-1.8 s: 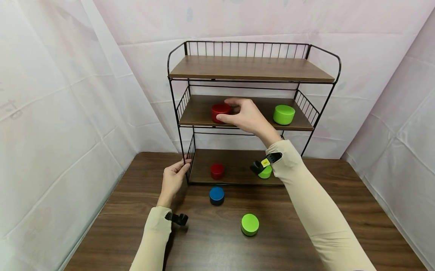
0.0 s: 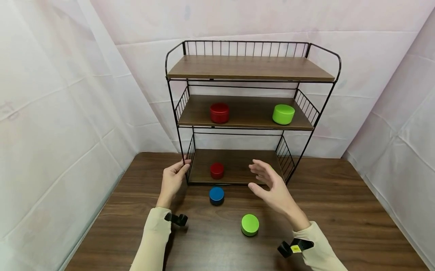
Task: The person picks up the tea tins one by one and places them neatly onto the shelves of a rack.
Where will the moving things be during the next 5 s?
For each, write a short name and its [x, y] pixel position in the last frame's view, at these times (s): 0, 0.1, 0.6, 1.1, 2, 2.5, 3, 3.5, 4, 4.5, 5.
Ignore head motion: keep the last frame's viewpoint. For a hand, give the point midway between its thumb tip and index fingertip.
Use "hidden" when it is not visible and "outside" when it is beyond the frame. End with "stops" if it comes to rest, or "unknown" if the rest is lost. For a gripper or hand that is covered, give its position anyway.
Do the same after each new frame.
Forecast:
green round tea tin: [250, 225] [250, 225] [250, 225] [250, 225] [250, 225] [250, 225] [250, 225] [250, 225] [250, 224] [250, 222] [249, 214]
right hand: [245, 173] [248, 176] [252, 192] [255, 204] [255, 224] [249, 226] [246, 226] [245, 227] [244, 227] [244, 223] [244, 215]

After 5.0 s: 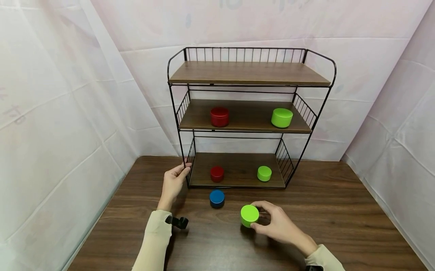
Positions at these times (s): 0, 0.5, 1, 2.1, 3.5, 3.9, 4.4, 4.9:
green round tea tin: [249, 216] [250, 210] [253, 201] [259, 176] [270, 140] [274, 126] [281, 112] [288, 93]
right hand: [244, 217] [244, 211] [247, 203] [254, 177] [267, 139] [271, 126] [278, 110] [285, 91]

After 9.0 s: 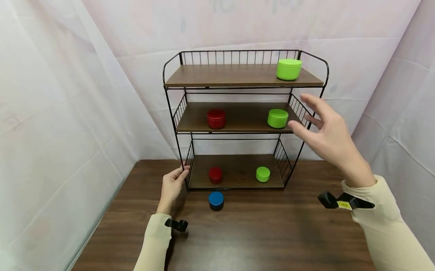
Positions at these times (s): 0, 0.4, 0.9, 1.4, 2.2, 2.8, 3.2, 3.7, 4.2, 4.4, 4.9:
right hand: [289, 109] [267, 149] [242, 189] [232, 213] [230, 217] [228, 212] [225, 207] [217, 201] [213, 201] stops

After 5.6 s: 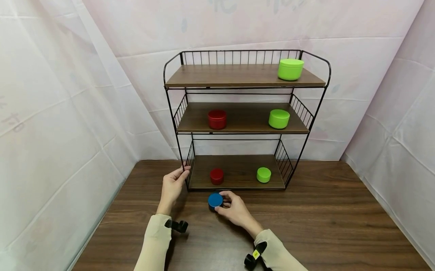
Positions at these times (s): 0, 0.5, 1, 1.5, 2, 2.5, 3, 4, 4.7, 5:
blue round tea tin: [215, 202] [215, 201] [215, 201] [217, 200] [215, 197] [215, 188] [215, 185] [212, 175] [211, 161] [211, 155]
right hand: [211, 203] [210, 201] [210, 202] [211, 199] [210, 196] [209, 187] [209, 185] [206, 173] [205, 159] [206, 152]

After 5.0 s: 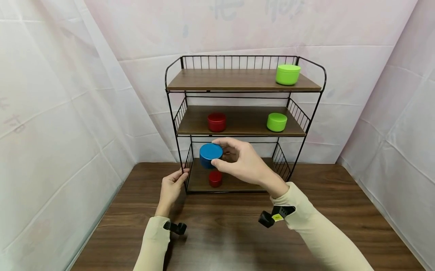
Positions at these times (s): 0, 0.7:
blue round tea tin: [211, 156] [214, 130]
right hand: [206, 153] [210, 128]

